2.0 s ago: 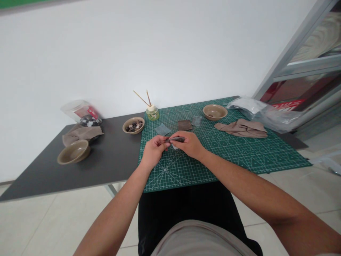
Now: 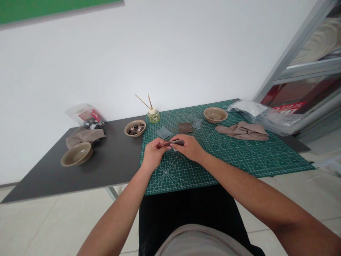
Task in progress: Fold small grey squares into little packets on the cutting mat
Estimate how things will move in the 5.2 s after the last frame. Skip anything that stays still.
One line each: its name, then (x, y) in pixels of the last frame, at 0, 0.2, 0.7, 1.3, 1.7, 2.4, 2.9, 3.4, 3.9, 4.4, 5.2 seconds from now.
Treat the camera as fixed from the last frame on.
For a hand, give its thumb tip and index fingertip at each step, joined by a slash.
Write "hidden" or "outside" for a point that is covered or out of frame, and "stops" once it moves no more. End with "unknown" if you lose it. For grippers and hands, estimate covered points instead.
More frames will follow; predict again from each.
thin dark stick: (166, 144) (166, 144) (166, 145) (165, 145) (165, 145) (165, 145) (166, 145) (166, 144) (166, 145) (166, 144) (167, 137)
left hand: (172, 146)/(168, 145) (172, 147)/(168, 146) (172, 147)/(168, 149) (171, 146)/(166, 149) (171, 146)/(166, 150) (171, 147)/(167, 149) (171, 147)/(167, 149) (171, 147)/(166, 150) (171, 147)/(167, 150) (171, 147)/(166, 150) (167, 141)/(164, 137)
right hand: (171, 145)/(169, 144) (172, 145)/(171, 144) (172, 143)/(170, 144) (172, 143)/(169, 144) (172, 143)/(170, 143) (172, 144)/(170, 143) (172, 143)/(171, 143) (172, 143)/(170, 143) (171, 144)/(170, 144) (171, 144)/(171, 143) (179, 138)/(180, 131)

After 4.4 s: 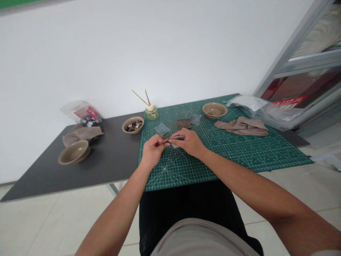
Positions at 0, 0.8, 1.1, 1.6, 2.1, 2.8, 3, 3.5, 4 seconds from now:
thin dark stick: (164, 141) (165, 134) (164, 134) (164, 135) (165, 135) (165, 140) (165, 140) (172, 138) (174, 143)
left hand: (170, 143)/(165, 147) (165, 138)/(162, 134) (161, 136)/(158, 131) (165, 138)/(164, 133) (164, 138)/(162, 135) (168, 143)/(167, 140) (168, 143)/(168, 140) (172, 148)/(172, 141) (174, 150)/(173, 146)
right hand: (169, 140)/(169, 140) (177, 134)/(178, 127) (171, 143)/(169, 137) (176, 132)/(178, 132) (171, 140)/(170, 137) (168, 142)/(166, 138) (168, 140)/(167, 139) (172, 138)/(172, 134) (173, 145)/(174, 142)

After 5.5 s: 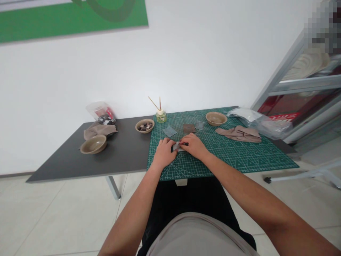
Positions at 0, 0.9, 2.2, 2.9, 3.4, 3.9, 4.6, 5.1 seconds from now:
right hand: (180, 145)/(179, 146) (183, 147)/(182, 146) (181, 147)/(183, 148) (178, 147)/(177, 147) (179, 148)/(178, 146) (182, 141)/(179, 139) (181, 144)/(180, 144) (181, 143)/(179, 141)

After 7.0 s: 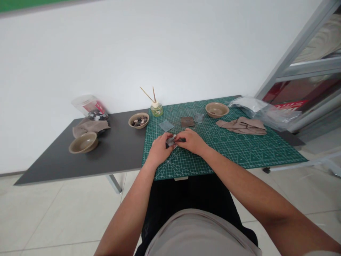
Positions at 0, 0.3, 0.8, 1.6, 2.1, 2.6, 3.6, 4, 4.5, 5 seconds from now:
small grey square: (172, 142) (172, 142) (170, 142) (172, 143) (171, 143) (171, 142) (174, 143) (176, 137) (177, 136) (181, 135)
thin dark stick: (176, 142) (174, 141) (174, 141) (174, 140) (174, 140) (173, 141) (165, 140) (160, 136) (163, 138) (165, 139)
left hand: (174, 146)/(174, 137) (174, 146)/(174, 138) (173, 146)/(174, 138) (173, 146)/(173, 141) (173, 145)/(172, 143) (173, 145)/(173, 143) (167, 141)/(169, 138) (164, 137)/(163, 135) (168, 140)/(166, 138) (170, 141)/(168, 140)
right hand: (175, 143)/(175, 143) (175, 142)/(173, 141) (175, 143)/(173, 142) (175, 141)/(175, 142) (175, 142)/(174, 142) (175, 144)/(173, 143) (175, 146)/(173, 137) (177, 138)/(177, 136) (177, 137)/(175, 135) (180, 136)/(175, 133)

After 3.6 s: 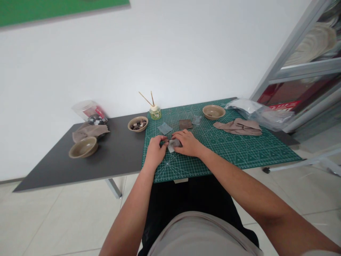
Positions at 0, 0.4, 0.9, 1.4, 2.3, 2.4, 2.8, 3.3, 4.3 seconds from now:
small grey square: (173, 145) (175, 140) (176, 139) (179, 137) (170, 143) stops
left hand: (166, 143)/(168, 140) (163, 140)/(162, 138) (168, 142)/(165, 141) (169, 144)/(168, 143) (168, 145)/(165, 147) stops
right hand: (175, 148)/(172, 140) (176, 141)/(176, 138) (176, 139)/(174, 137) (178, 138)/(174, 136) (173, 147)/(164, 139) (173, 147)/(164, 139) (173, 147)/(165, 138) (172, 147)/(164, 140) (174, 146)/(166, 136)

